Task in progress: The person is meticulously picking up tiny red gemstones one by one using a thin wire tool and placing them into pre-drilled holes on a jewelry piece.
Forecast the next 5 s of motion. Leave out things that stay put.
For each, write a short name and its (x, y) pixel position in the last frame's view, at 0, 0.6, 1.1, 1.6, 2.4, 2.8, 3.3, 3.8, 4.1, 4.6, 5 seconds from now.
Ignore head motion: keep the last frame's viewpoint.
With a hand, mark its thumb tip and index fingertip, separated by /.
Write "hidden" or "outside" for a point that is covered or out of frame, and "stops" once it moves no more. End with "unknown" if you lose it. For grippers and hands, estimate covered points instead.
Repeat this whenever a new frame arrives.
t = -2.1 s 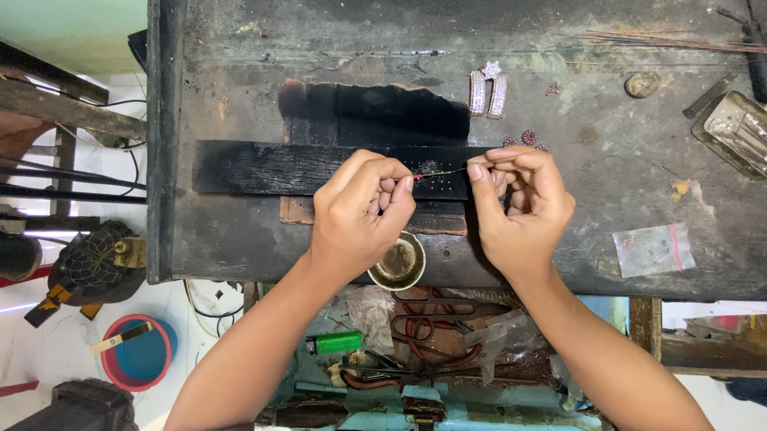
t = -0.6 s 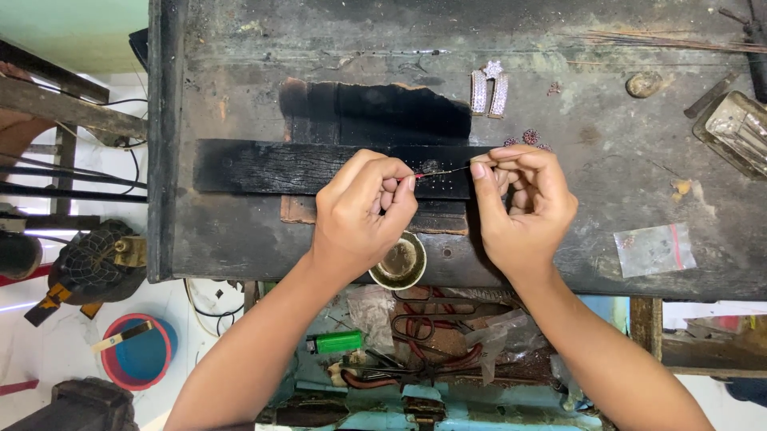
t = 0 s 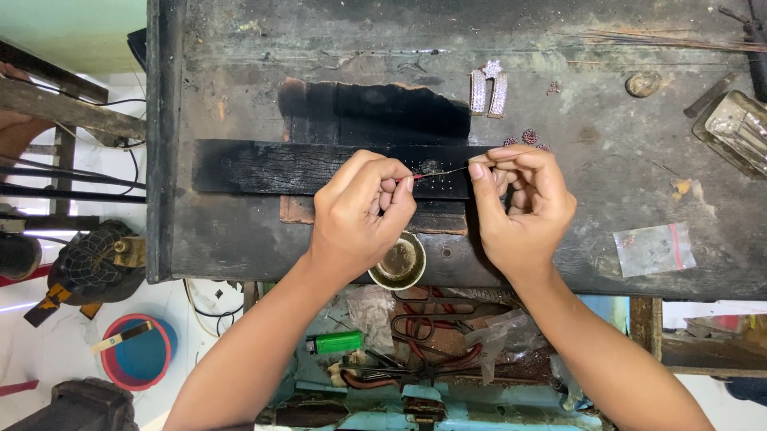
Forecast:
red-handled thin pick tool: (417, 176) (417, 176) (417, 176) (418, 175) (417, 176) (403, 196) (369, 256) (371, 258) (370, 257) (372, 251) (373, 218)
left hand: (401, 177)/(408, 179) (403, 176)/(407, 178) (402, 176)/(408, 179) (402, 177)/(408, 179) (403, 177)/(408, 179) (390, 196)/(395, 203) (359, 254)/(363, 261) (361, 255)/(366, 262) (360, 254)/(365, 261) (360, 250)/(365, 254) (362, 217)/(366, 220)

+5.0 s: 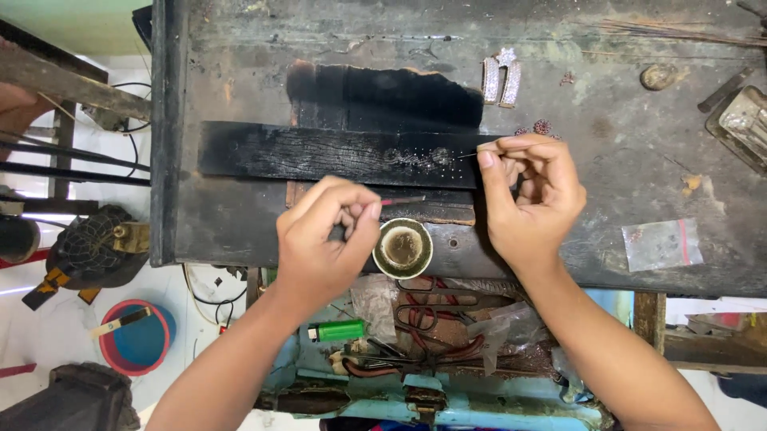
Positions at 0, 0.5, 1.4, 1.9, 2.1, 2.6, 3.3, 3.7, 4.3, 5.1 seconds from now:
red-handled thin pick tool: (387, 202) (411, 158) stops
left hand: (376, 201)/(380, 204) (397, 158)/(403, 156) stops
right hand: (486, 148)/(506, 148) (473, 145)/(488, 148) stops

